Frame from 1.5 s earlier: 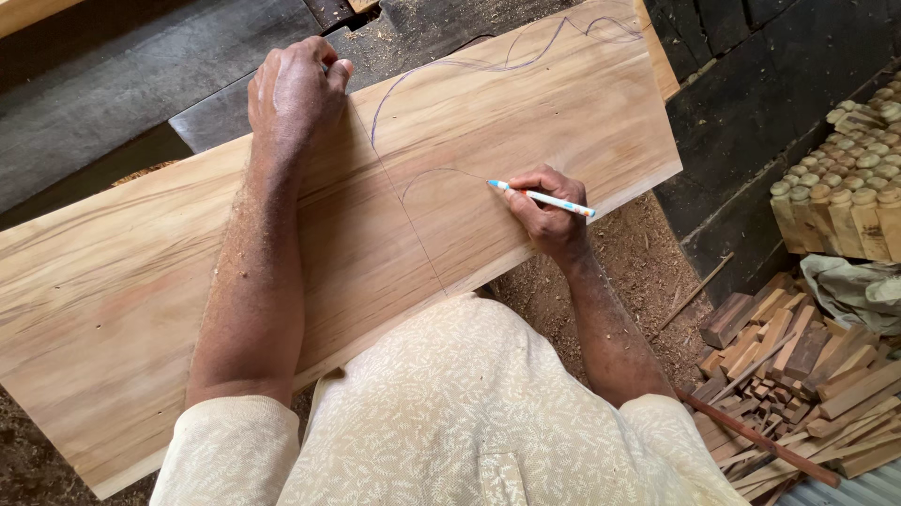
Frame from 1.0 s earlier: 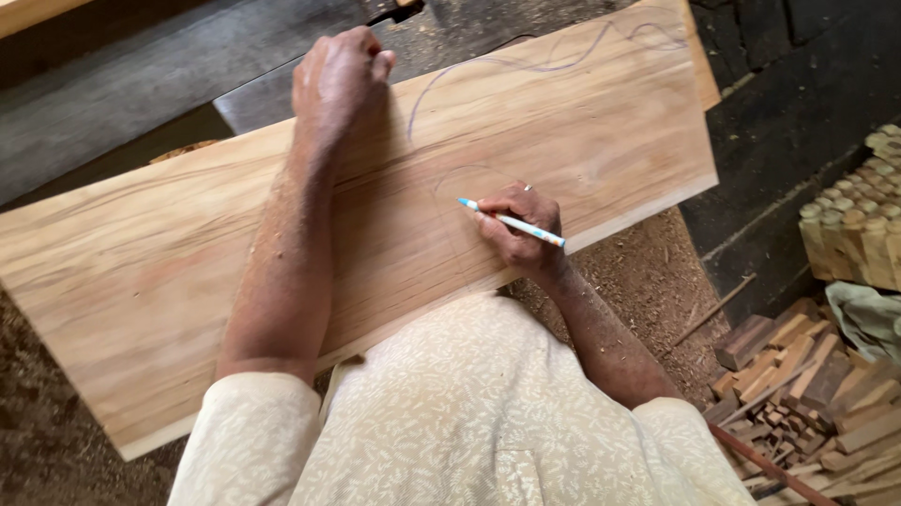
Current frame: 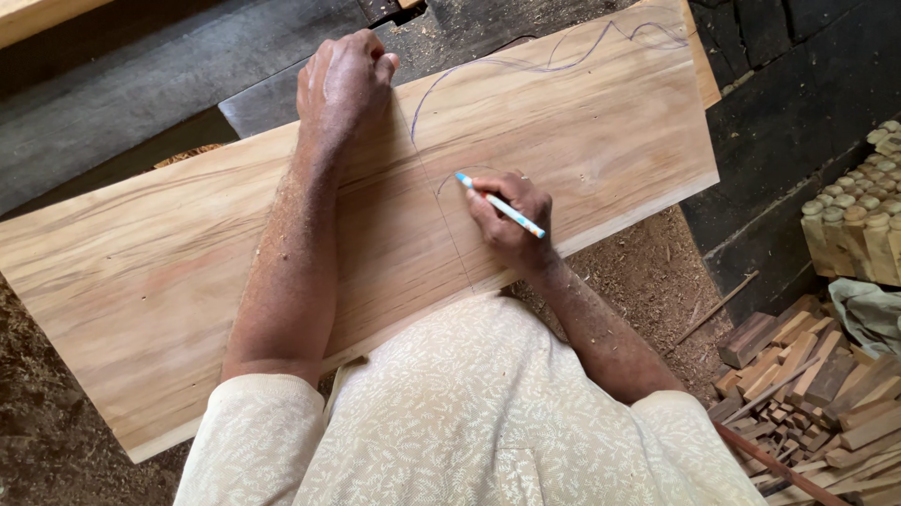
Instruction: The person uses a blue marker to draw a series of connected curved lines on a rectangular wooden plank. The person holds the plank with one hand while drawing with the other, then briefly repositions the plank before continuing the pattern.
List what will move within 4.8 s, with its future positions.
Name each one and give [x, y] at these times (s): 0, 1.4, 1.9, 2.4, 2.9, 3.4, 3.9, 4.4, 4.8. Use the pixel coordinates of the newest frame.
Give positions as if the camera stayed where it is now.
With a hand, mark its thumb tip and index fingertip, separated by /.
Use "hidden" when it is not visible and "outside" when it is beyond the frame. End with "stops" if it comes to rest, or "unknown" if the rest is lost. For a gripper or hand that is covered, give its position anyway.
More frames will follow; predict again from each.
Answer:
blue and white marker: [500, 205] [553, 215] [590, 210] [589, 196] [590, 192] [592, 181] [605, 182] [613, 190] [618, 197]
right hand: [473, 188]/[476, 188] [536, 193]/[541, 193] [566, 195]/[564, 195] [562, 181]/[561, 183] [564, 175]/[561, 176] [569, 166]/[569, 166] [587, 160]/[589, 159] [597, 167]/[598, 168] [604, 174]/[605, 175]

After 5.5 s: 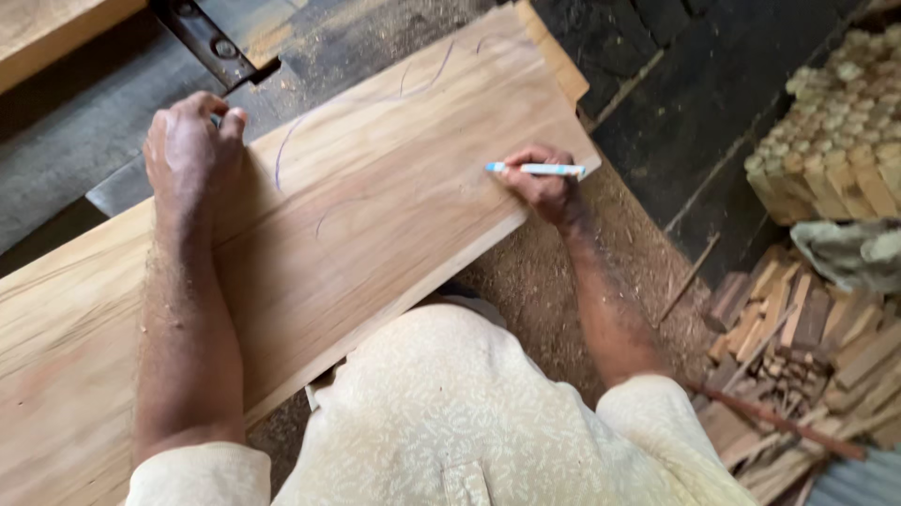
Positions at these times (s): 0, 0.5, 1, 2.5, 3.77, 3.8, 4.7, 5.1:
blue and white marker: [536, 169] [546, 158] [535, 151] [591, 154] [548, 170] [546, 171] [534, 160] [533, 158]
wide wooden plank with drawn curves: [256, 271] [268, 270] [269, 270] [285, 257] [279, 261] stops
right hand: [506, 168]/[505, 168] [512, 154]/[512, 156] [509, 142]/[509, 145] [573, 139]/[575, 142] [520, 169]/[520, 167] [517, 172]/[516, 170] [503, 152]/[505, 156] [505, 148]/[506, 150]

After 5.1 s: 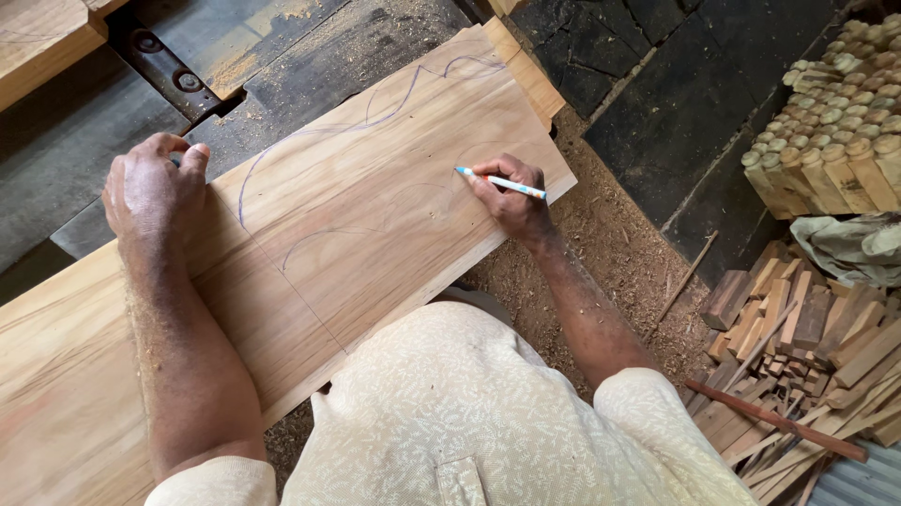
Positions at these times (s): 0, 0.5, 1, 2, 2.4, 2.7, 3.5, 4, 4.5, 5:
blue and white marker: [501, 181] [507, 174] [521, 174] [564, 182] [580, 180] [581, 178] [604, 167] [596, 149] [505, 208] [503, 200]
wide wooden plank with drawn curves: [237, 301] [238, 300] [240, 299] [245, 296] [249, 294] [249, 294] [260, 299] [262, 294] [248, 303] [251, 309]
left hand: [202, 148]/[185, 148] [202, 150]/[185, 149] [203, 151]/[185, 150] [201, 154]/[182, 151] [201, 153]/[182, 151] [201, 155]/[181, 152] [223, 132]/[209, 137] [224, 136]/[213, 145] [188, 126]/[185, 134] [215, 148]/[207, 153]
right hand: [472, 172]/[474, 174] [482, 164]/[483, 161] [502, 156]/[503, 154] [546, 167]/[548, 168] [560, 167]/[561, 167] [564, 166]/[565, 166] [584, 151]/[588, 147] [578, 132]/[581, 130] [482, 194]/[483, 193] [481, 189]/[483, 187]

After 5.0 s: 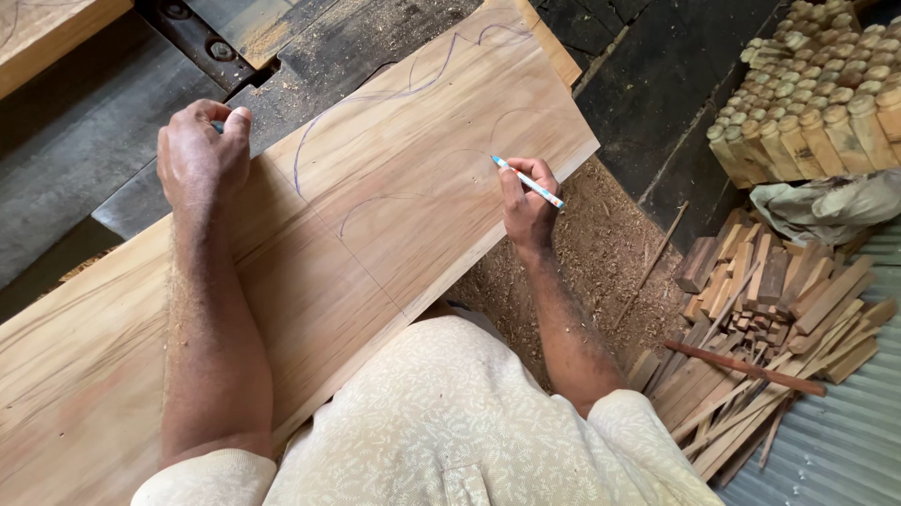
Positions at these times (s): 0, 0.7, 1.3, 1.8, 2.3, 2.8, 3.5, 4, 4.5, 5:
blue and white marker: [527, 180] [508, 172] [496, 180] [496, 178] [498, 186] [495, 189] [493, 183] [532, 171] [543, 188] [536, 187]
left hand: [243, 114]/[232, 120] [249, 111]/[237, 117] [257, 112]/[245, 117] [259, 111]/[245, 116] [258, 113]/[243, 116] [257, 112]/[243, 117] [258, 115]/[245, 120] [256, 116]/[244, 121] [263, 123]/[250, 126] [266, 126]/[253, 129]
right hand: [506, 169]/[507, 167] [484, 161]/[485, 159] [469, 176]/[469, 172] [470, 179]/[467, 176] [471, 188]/[465, 188] [471, 193]/[468, 195] [467, 176]/[467, 173] [509, 157]/[510, 154] [521, 175]/[521, 173] [514, 174]/[515, 172]

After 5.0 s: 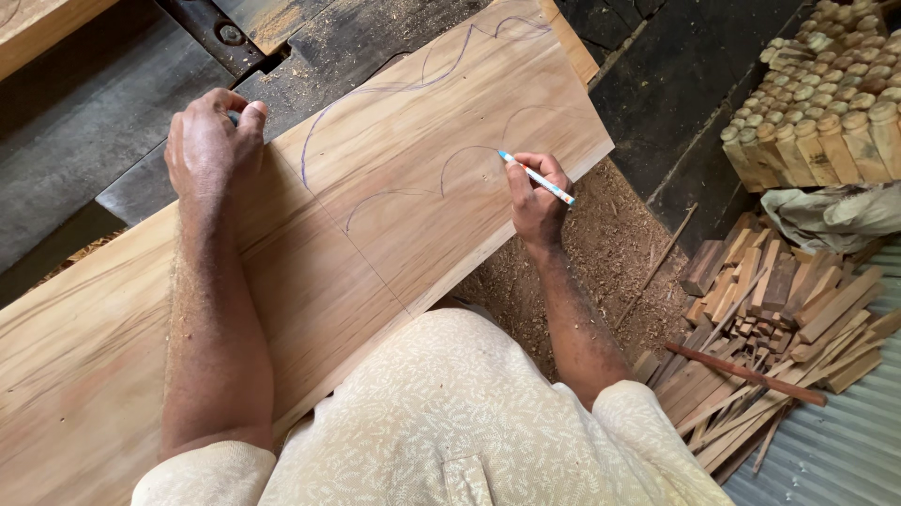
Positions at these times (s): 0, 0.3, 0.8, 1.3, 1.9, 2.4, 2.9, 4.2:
blue and white marker: [536, 176] [529, 172] [509, 172] [501, 176] [538, 182] [536, 181] [516, 177] [537, 185]
right hand: [515, 162]/[516, 160] [506, 159]/[508, 157] [485, 161]/[484, 158] [478, 165]/[479, 162] [519, 166]/[520, 166] [515, 165]/[516, 163] [494, 161]/[496, 160] [517, 168]/[518, 168]

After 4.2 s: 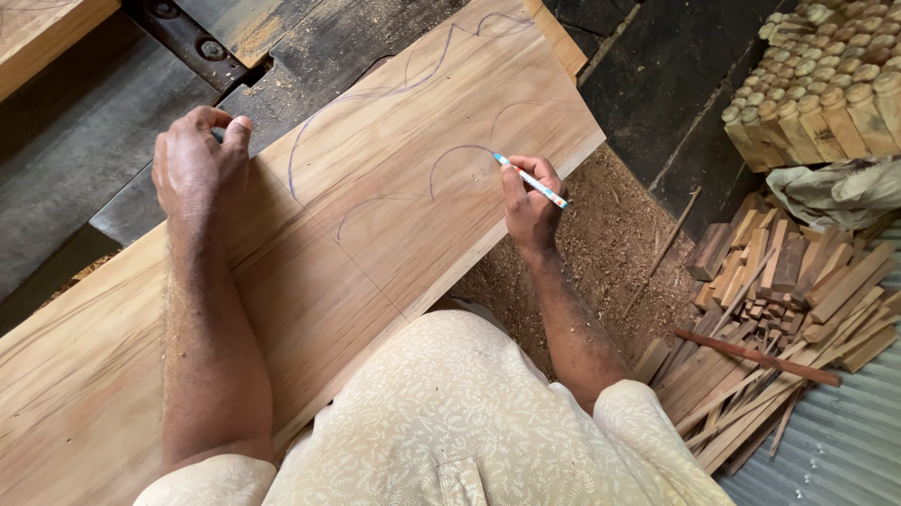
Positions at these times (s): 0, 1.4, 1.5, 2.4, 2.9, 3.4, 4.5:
blue and white marker: [531, 180] [532, 181] [538, 184] [500, 175] [499, 176] [490, 183] [494, 195]
right hand: [509, 164]/[511, 164] [511, 166]/[511, 163] [515, 166]/[517, 166] [475, 163]/[477, 160] [473, 163]/[473, 160] [462, 176]/[462, 175] [466, 197]/[464, 197]

